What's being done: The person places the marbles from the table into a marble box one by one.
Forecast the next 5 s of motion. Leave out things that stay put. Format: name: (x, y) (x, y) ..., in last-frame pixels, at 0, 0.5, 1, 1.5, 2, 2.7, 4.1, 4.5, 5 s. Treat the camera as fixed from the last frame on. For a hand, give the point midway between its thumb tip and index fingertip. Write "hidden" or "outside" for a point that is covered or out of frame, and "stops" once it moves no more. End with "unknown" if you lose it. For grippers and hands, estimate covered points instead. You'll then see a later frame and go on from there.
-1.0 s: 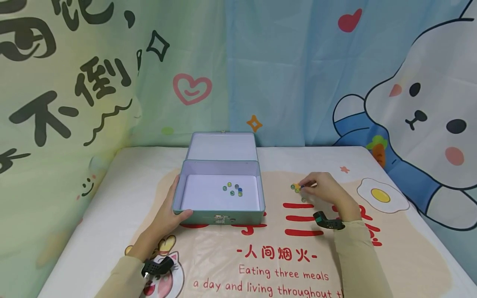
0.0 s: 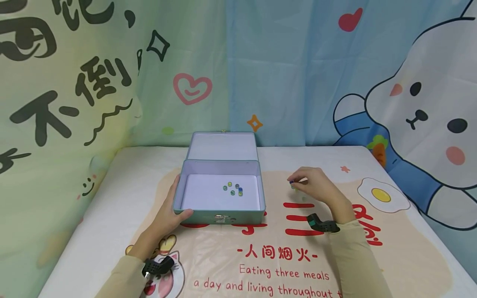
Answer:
dark blue glass marble: (291, 182) (284, 183) (275, 185) (267, 187) (258, 188) (252, 185) (236, 179) (233, 179) (233, 180)
right hand: (294, 182) (286, 184) (278, 186) (271, 188) (262, 190) (255, 188) (241, 179) stops

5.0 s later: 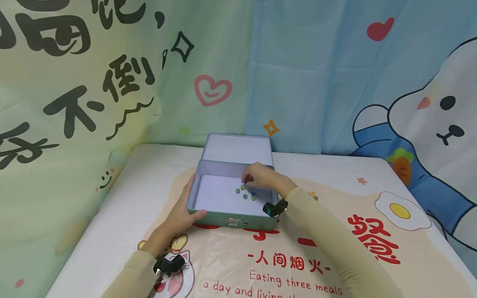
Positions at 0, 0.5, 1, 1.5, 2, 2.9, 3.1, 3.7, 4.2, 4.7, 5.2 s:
right hand: (250, 183) (252, 186) (252, 186) (253, 187) (251, 184) (251, 179) (255, 177) (280, 176) (304, 182) (318, 201) (318, 206)

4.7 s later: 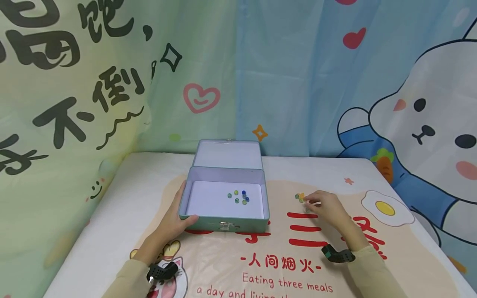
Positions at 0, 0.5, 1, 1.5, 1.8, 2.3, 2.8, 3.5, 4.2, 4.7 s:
clear green glass marble: (306, 207) (306, 207) (305, 207) (304, 208) (303, 206) (299, 203) (292, 201) (284, 198) (268, 195) (257, 191)
right hand: (308, 201) (308, 206) (307, 208) (307, 208) (305, 206) (301, 202) (294, 199) (286, 197) (271, 194) (261, 192)

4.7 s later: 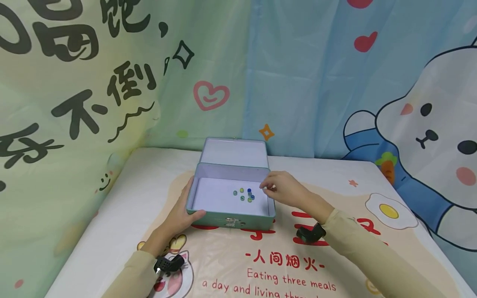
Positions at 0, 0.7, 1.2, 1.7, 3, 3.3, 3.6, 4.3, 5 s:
clear green glass marble: (265, 188) (251, 184) (242, 186) (241, 183) (237, 187) (237, 187) (236, 188) (236, 188) (239, 191)
right hand: (267, 190) (255, 186) (246, 187) (245, 184) (241, 187) (241, 187) (241, 188) (240, 188) (244, 179)

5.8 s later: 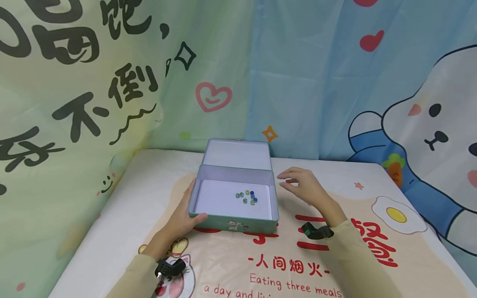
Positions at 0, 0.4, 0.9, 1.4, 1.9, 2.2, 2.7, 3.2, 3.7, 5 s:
pale clear glass marble: hidden (314, 202) (314, 202) (314, 202) (313, 201) (313, 202) (313, 202) (313, 202) (315, 197) (296, 190)
right hand: (283, 180) (302, 180) (317, 185) (318, 197) (317, 201) (317, 202) (316, 202) (316, 202) (318, 196) (299, 190)

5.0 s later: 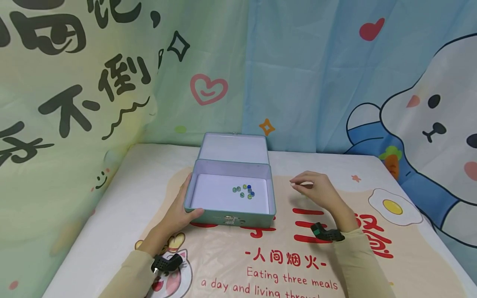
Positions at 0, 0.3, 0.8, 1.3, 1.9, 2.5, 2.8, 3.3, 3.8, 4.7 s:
pale clear glass marble: (294, 184) (288, 185) (280, 186) (266, 188) (252, 180) (244, 176) (242, 176) (237, 178) (236, 183) (235, 184)
right hand: (296, 184) (292, 185) (282, 186) (270, 189) (256, 182) (248, 176) (245, 176) (241, 178) (241, 182) (241, 182)

